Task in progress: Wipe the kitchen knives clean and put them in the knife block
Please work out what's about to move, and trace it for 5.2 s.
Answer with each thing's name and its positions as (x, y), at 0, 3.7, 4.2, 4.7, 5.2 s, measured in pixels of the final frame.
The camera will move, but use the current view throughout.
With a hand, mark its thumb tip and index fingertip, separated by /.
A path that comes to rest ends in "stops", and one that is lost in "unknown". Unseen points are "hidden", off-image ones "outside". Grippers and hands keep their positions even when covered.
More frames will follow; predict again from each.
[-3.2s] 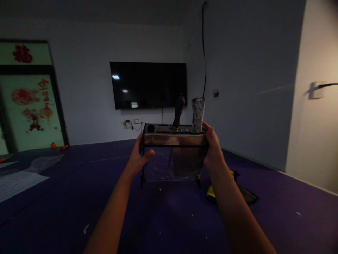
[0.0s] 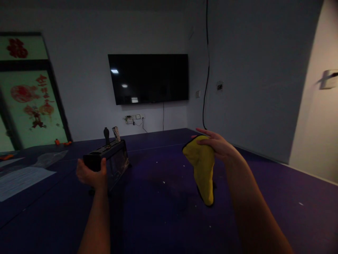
steel cleaver with marbled handle: (117, 139) (161, 181) (154, 184) (151, 186) (151, 184)
yellow and grey cloth: (202, 166) hidden hidden (170, 198) (160, 201)
left hand: (105, 159)/(79, 158) (168, 214)/(174, 208) (165, 205)/(166, 203) (161, 203)/(164, 205) (162, 207)/(161, 207)

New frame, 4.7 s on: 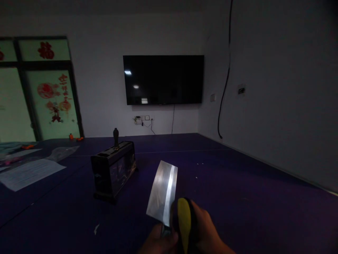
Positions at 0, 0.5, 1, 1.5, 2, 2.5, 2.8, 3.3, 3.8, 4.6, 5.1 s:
yellow and grey cloth: (184, 223) (172, 226) (181, 233) (179, 230) (179, 225) (179, 225) (180, 226) (178, 227) (177, 233) (177, 231) (178, 230)
left hand: (176, 232)/(177, 232) (176, 238)/(173, 235) (177, 244)/(174, 253) (177, 245)/(174, 241) (178, 246)/(173, 239) (178, 246)/(174, 240) (178, 249)/(173, 237) (175, 243)/(170, 236) (176, 244)/(173, 232) (176, 248)/(173, 233) (175, 242)/(173, 233)
right hand: (185, 227)/(177, 208) (182, 227)/(167, 215) (183, 222)/(170, 212) (185, 230)/(170, 215) (186, 227)/(167, 213) (185, 224)/(169, 215) (185, 224)/(170, 216) (182, 228)/(168, 222) (181, 236)/(166, 232) (181, 238)/(164, 226) (177, 233)/(165, 226)

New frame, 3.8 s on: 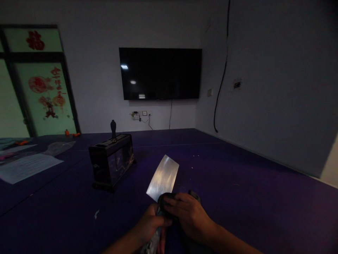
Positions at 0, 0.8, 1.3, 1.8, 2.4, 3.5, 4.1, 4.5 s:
yellow and grey cloth: (172, 210) (172, 209) (174, 208) (177, 201) (174, 210) (181, 199) stops
left hand: (171, 220)/(168, 211) (171, 223)/(169, 212) (170, 219)/(168, 212) (172, 223)/(169, 217) (172, 217)/(167, 214) (172, 230)/(169, 221) (170, 232)/(170, 222) (168, 230)/(168, 220)
right hand: (175, 212)/(162, 210) (176, 215)/(161, 205) (172, 210)/(161, 205) (181, 196)/(167, 190) (175, 210)/(162, 205) (186, 192)/(172, 178) (186, 191)/(173, 179) (187, 192)/(173, 181)

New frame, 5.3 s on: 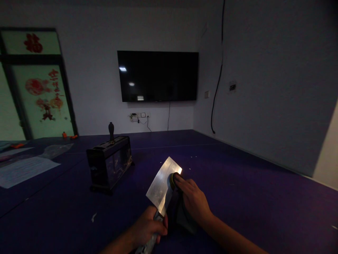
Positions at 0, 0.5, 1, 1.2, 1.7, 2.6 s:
right hand: (185, 191)/(173, 182) (187, 192)/(174, 180) (185, 194)/(171, 186) (187, 192)/(172, 181) (187, 192)/(175, 178) (190, 190)/(179, 173)

